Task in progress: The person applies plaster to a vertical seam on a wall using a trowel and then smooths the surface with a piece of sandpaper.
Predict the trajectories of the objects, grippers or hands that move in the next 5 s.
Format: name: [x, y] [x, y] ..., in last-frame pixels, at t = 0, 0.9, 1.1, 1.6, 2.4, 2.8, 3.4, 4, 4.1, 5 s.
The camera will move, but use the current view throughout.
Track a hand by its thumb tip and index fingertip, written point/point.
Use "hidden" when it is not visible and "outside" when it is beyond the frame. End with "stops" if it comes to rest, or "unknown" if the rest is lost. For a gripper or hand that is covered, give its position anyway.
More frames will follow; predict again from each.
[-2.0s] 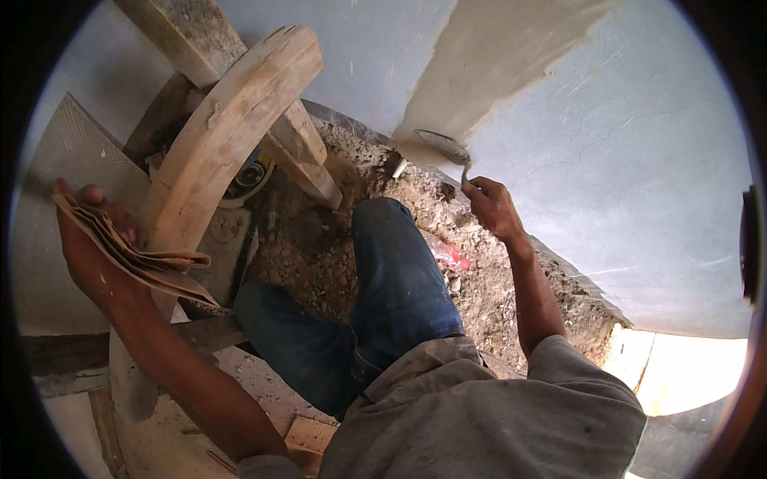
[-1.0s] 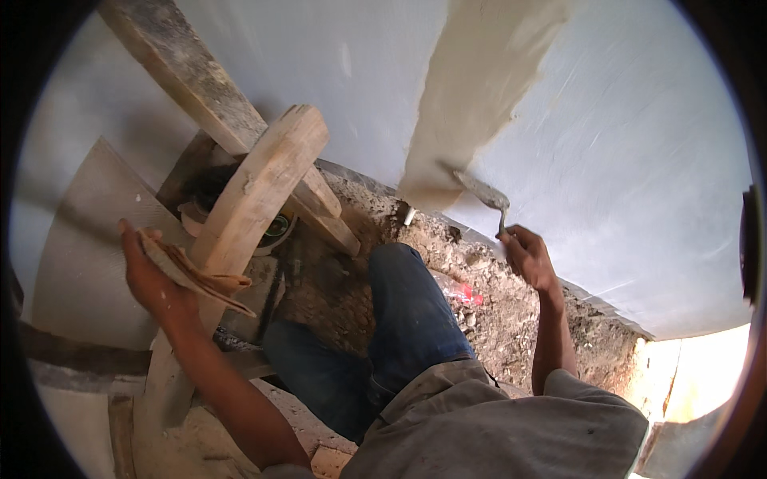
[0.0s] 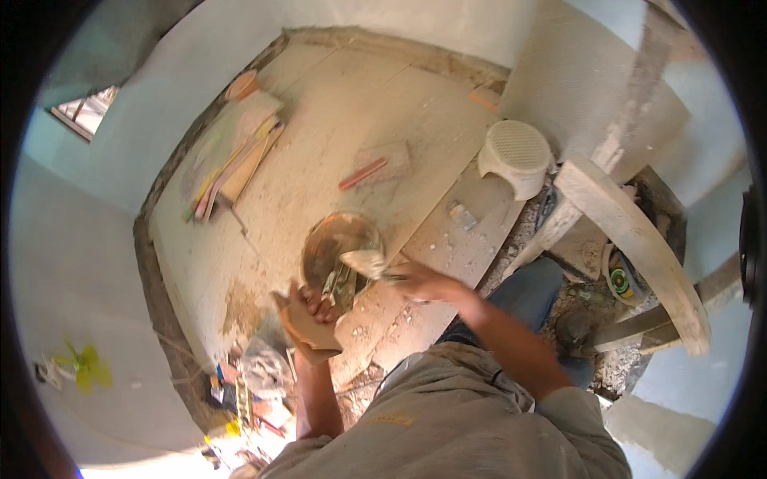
folded brown sandpaper: [307, 327] [594, 360] [609, 388] [594, 381] [605, 392] [597, 400] [620, 391] [596, 376] [590, 387] hidden
left hand: [278, 290]/[308, 286] [596, 340]/[579, 338] [619, 371]/[601, 372] [628, 351]/[617, 356] [640, 361]/[626, 364] [637, 365]/[618, 372] [627, 369]/[612, 371] [605, 358]/[600, 351] [601, 372]/[599, 363] [662, 280]/[666, 249]
right hand: [398, 293]/[389, 281] [599, 375]/[599, 359] [613, 410]/[608, 394] [605, 400]/[596, 389] [616, 412]/[614, 390] [618, 415]/[612, 394] [610, 412]/[603, 398] [601, 400]/[614, 383] [597, 394]/[601, 375] unknown

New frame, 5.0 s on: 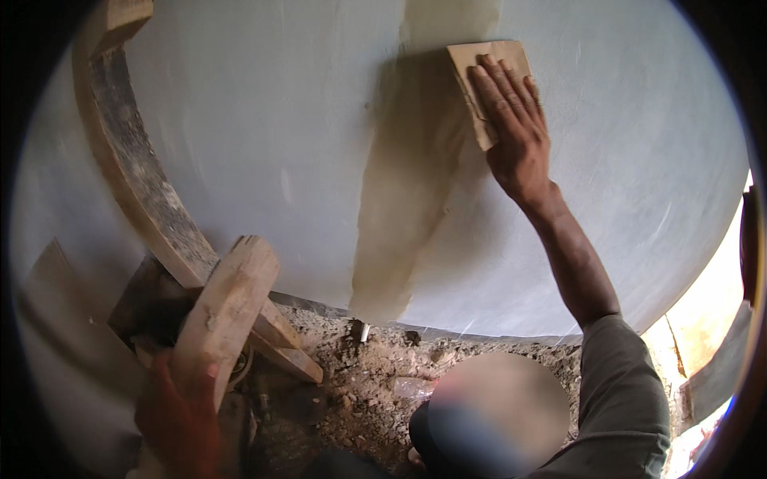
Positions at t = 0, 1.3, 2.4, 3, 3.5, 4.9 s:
folded brown sandpaper: [491, 87] [479, 186] [435, 230] outside [430, 61] [389, 169]
right hand: [489, 108]/[473, 69] [462, 201]/[456, 170] [420, 230]/[430, 195] [452, 26]/outside [432, 94]/[412, 50] [391, 198]/[375, 146]

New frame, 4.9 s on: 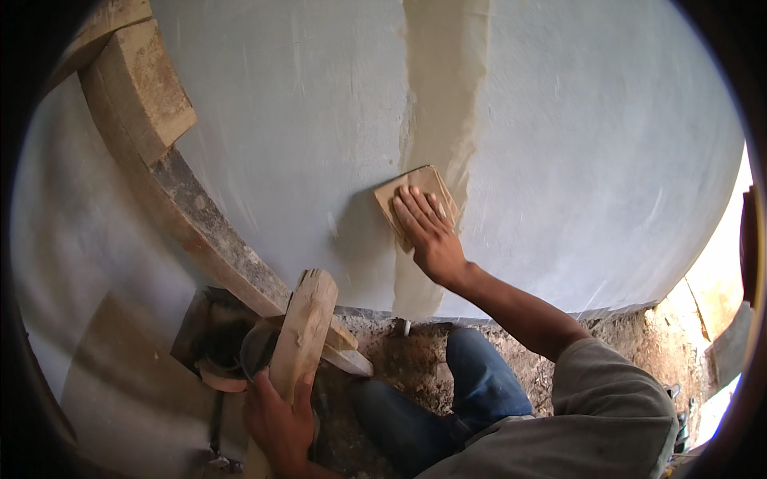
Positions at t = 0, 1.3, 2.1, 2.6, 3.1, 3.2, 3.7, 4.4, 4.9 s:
folded brown sandpaper: [415, 206] [434, 109] [426, 107] [446, 160] [424, 125] [438, 156] [421, 116] [411, 87] [414, 343]
left hand: [306, 382]/[269, 376] [305, 384]/[268, 375] [306, 382]/[266, 374] [305, 384]/[267, 375] [306, 386]/[267, 377] [307, 386]/[267, 376] [305, 385]/[265, 376] [302, 384]/[266, 377] [313, 404]/[287, 394]
right hand: [419, 227]/[402, 191] [431, 150]/[413, 114] [426, 151]/[408, 118] [431, 175]/[422, 142] [412, 157]/[409, 118] [419, 172]/[419, 136] [410, 147]/[408, 110] [396, 121]/[397, 80] [421, 353]/[407, 341]

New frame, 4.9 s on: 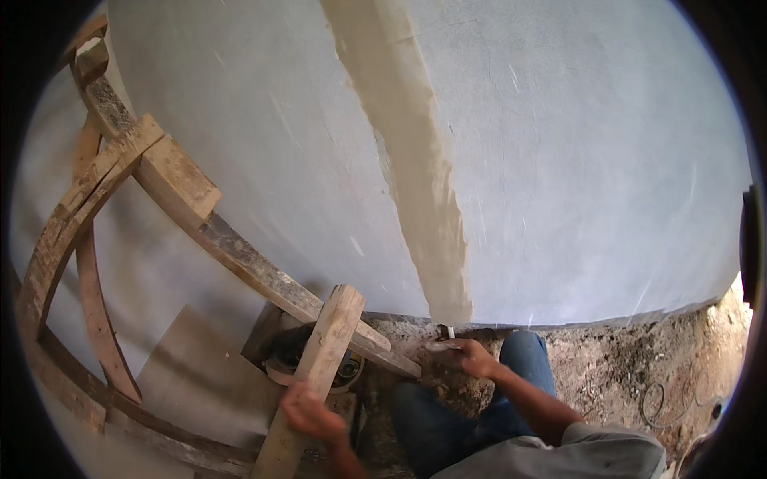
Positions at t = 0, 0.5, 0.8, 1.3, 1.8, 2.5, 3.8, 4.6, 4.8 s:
folded brown sandpaper: [443, 346] [445, 354] [353, 182] [381, 178] [378, 145] [400, 193] [428, 312] [439, 300] [377, 218]
left hand: [328, 389]/[311, 379] [440, 360]/[435, 356] [368, 194]/[341, 171] [411, 178]/[375, 164] [412, 154]/[381, 132] [415, 194]/[395, 172] [441, 316]/[426, 300] [449, 307]/[434, 288] [402, 230]/[370, 214]
right hand: [448, 356]/[438, 344] [463, 359]/[451, 356] [506, 353]/[512, 337] [509, 352]/[522, 333] [512, 347]/[526, 330] [521, 345]/[534, 329] stops

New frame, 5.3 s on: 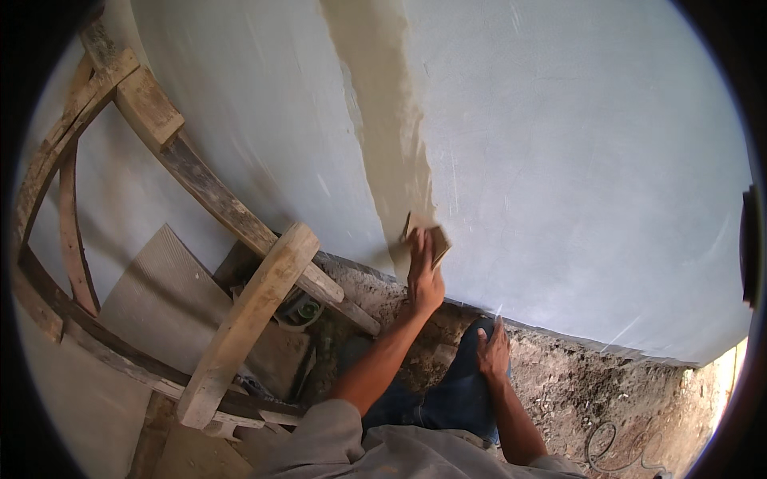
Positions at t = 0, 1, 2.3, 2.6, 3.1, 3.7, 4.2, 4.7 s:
folded brown sandpaper: [425, 242] [333, 59] [377, 245] [379, 253] [382, 263] [414, 246] [429, 341] outside
left hand: [436, 254]/[424, 228] [365, 101]/[342, 61] [393, 256]/[371, 234] outside [390, 280]/[376, 258] [423, 265]/[420, 241] [413, 341]/[421, 338] [221, 276]/[209, 269]
right hand: [481, 331]/[502, 317] [488, 336]/[509, 321] [497, 332]/[517, 318] [494, 337]/[514, 324] [483, 332]/[504, 316] [487, 331]/[506, 317] [439, 338]/[428, 334] [513, 14]/outside

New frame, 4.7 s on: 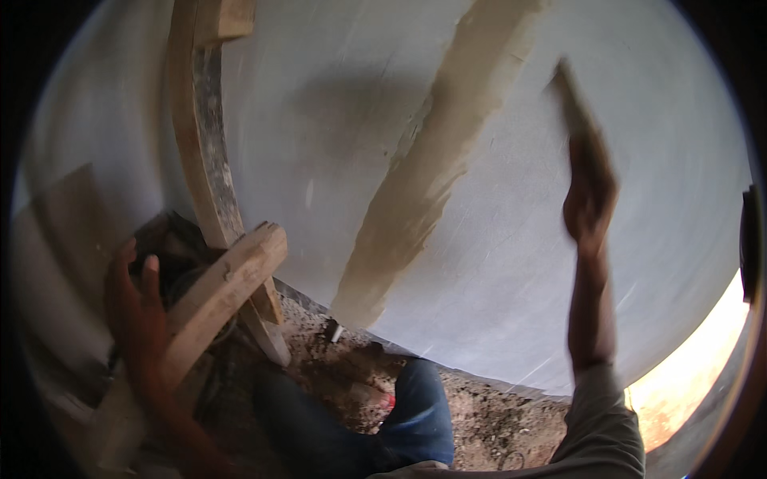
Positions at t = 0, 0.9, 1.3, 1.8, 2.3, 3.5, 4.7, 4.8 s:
folded brown sandpaper: [573, 105] [397, 213] [429, 140] [405, 194] [415, 113] [480, 106] [400, 177] [398, 149]
left hand: [148, 261]/[128, 246] [172, 310]/[154, 318] [170, 307]/[154, 317] [176, 311]/[155, 315] [170, 310]/[152, 312] [174, 305]/[158, 310] [168, 304]/[151, 312] [170, 302]/[157, 315]
right hand: [570, 145]/[565, 107] [409, 216]/[397, 187] [441, 166]/[425, 140] [414, 201]/[387, 182] [412, 152]/[405, 113] [471, 130]/[465, 87] [411, 199]/[394, 163] [399, 175]/[388, 139]

